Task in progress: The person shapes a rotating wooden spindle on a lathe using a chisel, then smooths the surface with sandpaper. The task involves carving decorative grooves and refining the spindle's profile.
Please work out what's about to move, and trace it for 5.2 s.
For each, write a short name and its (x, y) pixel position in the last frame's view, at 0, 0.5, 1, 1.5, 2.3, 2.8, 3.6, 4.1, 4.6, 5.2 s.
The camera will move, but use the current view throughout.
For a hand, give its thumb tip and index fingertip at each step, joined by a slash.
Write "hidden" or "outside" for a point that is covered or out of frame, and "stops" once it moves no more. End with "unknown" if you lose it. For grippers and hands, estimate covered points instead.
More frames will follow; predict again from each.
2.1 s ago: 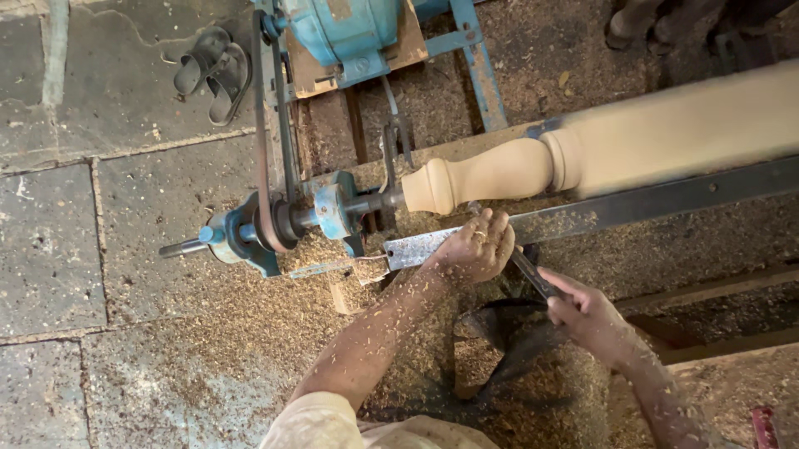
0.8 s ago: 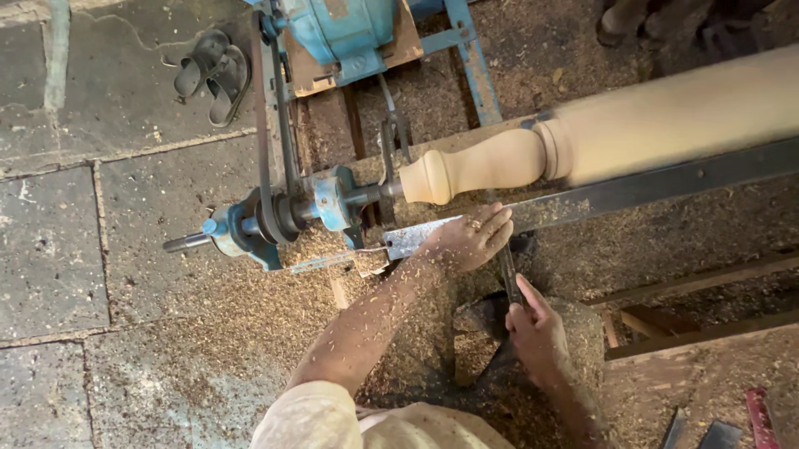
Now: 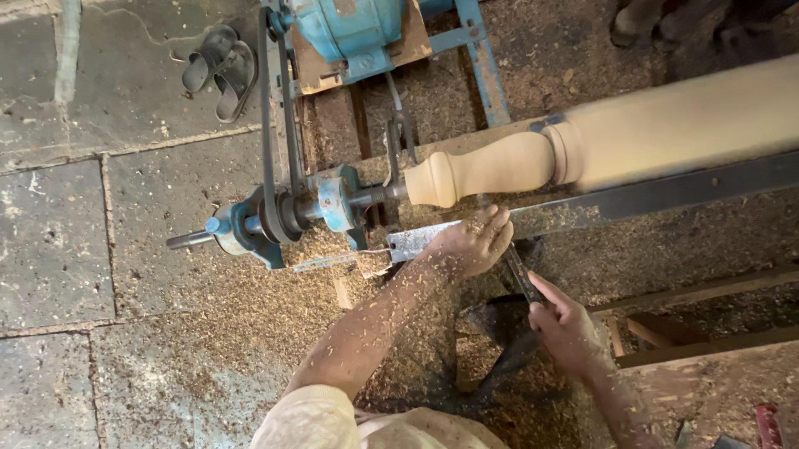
long dark steel turning chisel: (522, 277) (526, 272) (530, 267) (614, 340) (638, 381) stops
red sandpaper strip: (767, 428) (767, 428) (767, 428) (767, 428) (767, 428) outside (555, 326) (577, 284) (534, 220) (547, 189)
left hand: (502, 243)/(505, 222) (498, 242)/(501, 219) (495, 233)/(500, 217) (435, 256)/(443, 225) (365, 283)/(360, 275) (431, 262)/(423, 236) (553, 247)/(552, 239) (561, 194)/(543, 190) (507, 108)/(496, 103) (531, 125)/(530, 131)
right hand: (531, 306)/(536, 273) (541, 301)/(537, 267) (548, 290)/(542, 259) (621, 395)/(630, 364) outside/(753, 445) (748, 433)/(770, 448) (534, 347)/(521, 307) (552, 302)/(544, 263) (509, 248)/(506, 232) (533, 219)/(523, 198)

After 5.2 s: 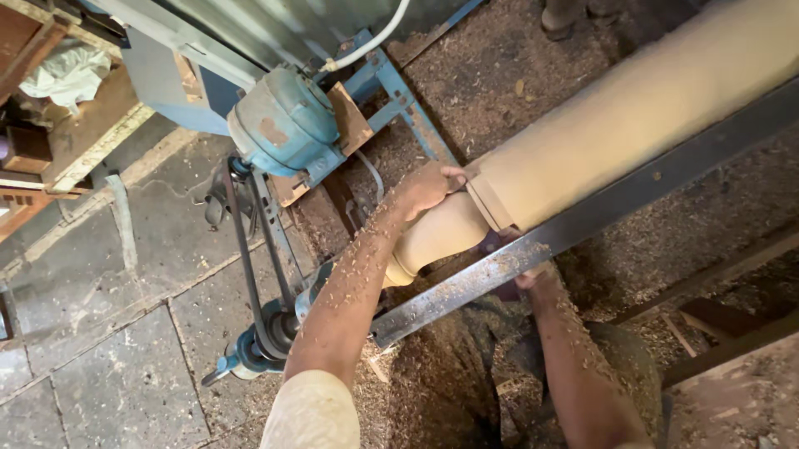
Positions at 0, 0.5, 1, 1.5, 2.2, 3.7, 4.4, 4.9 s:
left hand: (464, 180)/(470, 182) (463, 183)/(471, 174) (465, 188)/(475, 177) (461, 195)/(471, 185) (460, 187)/(476, 171) (459, 196)/(472, 185) (469, 184)/(481, 171) (465, 187)/(480, 169)
right hand: (511, 259)/(500, 236) (499, 259)/(488, 236) (497, 259)/(490, 242) (503, 248)/(496, 216) (509, 238)/(498, 219) (516, 233)/(508, 236) (514, 236)/(506, 235) (514, 225)/(506, 222)

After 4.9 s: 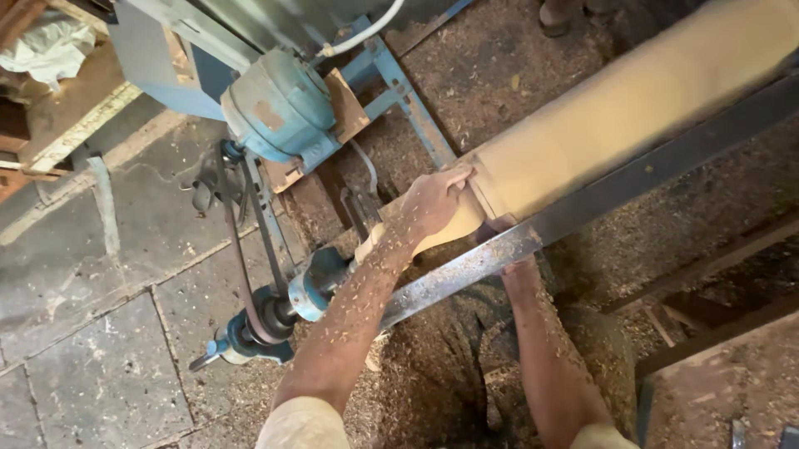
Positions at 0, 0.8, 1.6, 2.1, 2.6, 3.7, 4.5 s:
red sandpaper strip: (493, 228) (490, 229) (494, 232) (491, 235) (507, 297) (488, 222) (491, 217)
left hand: (457, 187)/(472, 169) (453, 193)/(462, 178) (466, 185)/(476, 170) (442, 188)/(448, 177) (474, 200)/(466, 178) (473, 196)/(473, 180) (471, 186)/(477, 175)
right hand: (507, 224)/(499, 221) (508, 232)/(499, 225) (507, 231)/(498, 221) (507, 232)/(498, 223) (527, 330)/(517, 313) (492, 226)/(503, 237) (494, 221)/(508, 236)

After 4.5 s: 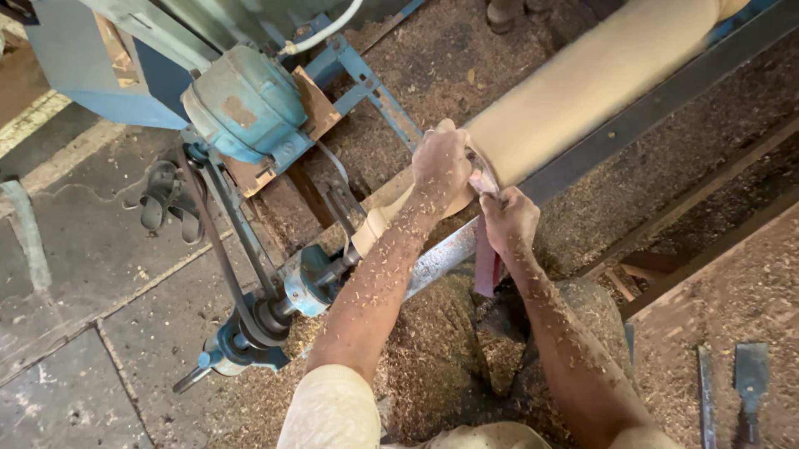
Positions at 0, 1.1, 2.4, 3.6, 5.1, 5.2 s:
red sandpaper strip: (483, 190) (467, 179) (462, 180) (456, 190) stops
left hand: (466, 161)/(471, 150) (450, 155)/(447, 149) (456, 155)/(450, 142) (445, 157)/(448, 152) (437, 162)/(434, 163) (437, 163)/(436, 161)
right hand: (485, 195)/(497, 208) (475, 195)/(482, 203) (480, 198)/(495, 199) (469, 220)/(471, 187) (469, 228)/(474, 190) (469, 228)/(472, 190)

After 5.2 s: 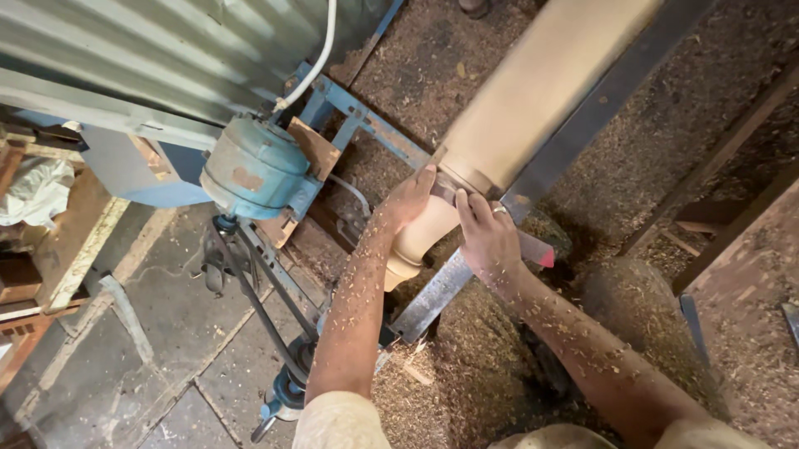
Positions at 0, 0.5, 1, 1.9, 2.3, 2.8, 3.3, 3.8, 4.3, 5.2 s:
red sandpaper strip: (447, 192) (443, 198) (437, 207) (448, 179) (448, 181) (448, 183) (447, 193) (428, 214) (461, 177) (477, 181)
left hand: (430, 168)/(434, 164) (424, 171)/(432, 162) (420, 175)/(425, 162) (436, 161)/(434, 163) (432, 162)/(435, 165) (435, 163)/(437, 165) (432, 164)/(441, 150) (415, 186)/(417, 169) (453, 177)/(441, 156) (451, 161)/(448, 151)
right hand: (471, 229)/(462, 191) (463, 223)/(455, 194) (460, 229)/(451, 205) (476, 214)/(460, 183) (478, 219)/(460, 181) (472, 219)/(459, 183) (466, 215)/(460, 196) (450, 231)/(443, 215) (467, 195)/(482, 195) (479, 183)/(493, 188)

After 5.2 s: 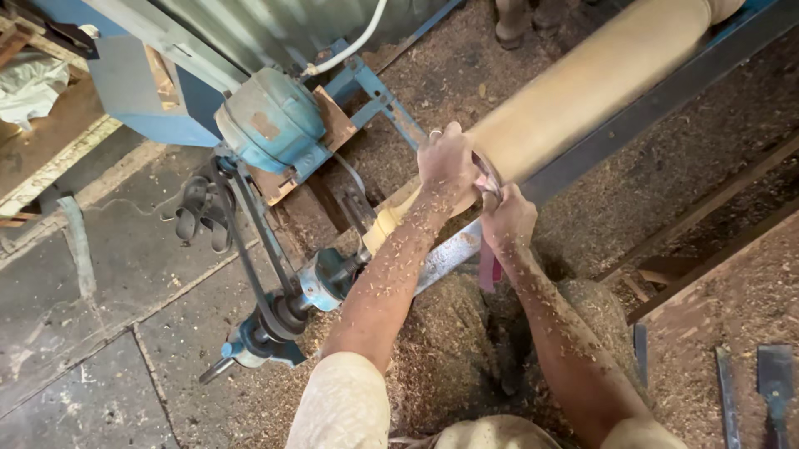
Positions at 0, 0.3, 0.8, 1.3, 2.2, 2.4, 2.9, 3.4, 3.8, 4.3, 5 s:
red sandpaper strip: (487, 187) (488, 186) (484, 183) (473, 181) (449, 202) (443, 208) (459, 185) (455, 193) (454, 184) (444, 201) (448, 202)
left hand: (469, 163)/(469, 153) (466, 159)/(465, 154) (472, 175)/(460, 167) (471, 150)/(473, 142) (448, 177)/(451, 158) (439, 184)/(436, 168) (456, 161)/(452, 158) (450, 164)/(448, 160) (451, 160)/(454, 147) (438, 173)/(439, 160) (438, 192)/(432, 187)
right hand: (488, 190)/(499, 198) (487, 191)/(498, 198) (488, 218)/(494, 191) (478, 219)/(480, 182) (464, 225)/(465, 199) (462, 228)/(461, 201) (477, 225)/(475, 185) (476, 226)/(473, 187) (472, 217)/(470, 183) (459, 226)/(458, 198) (456, 215)/(463, 219)

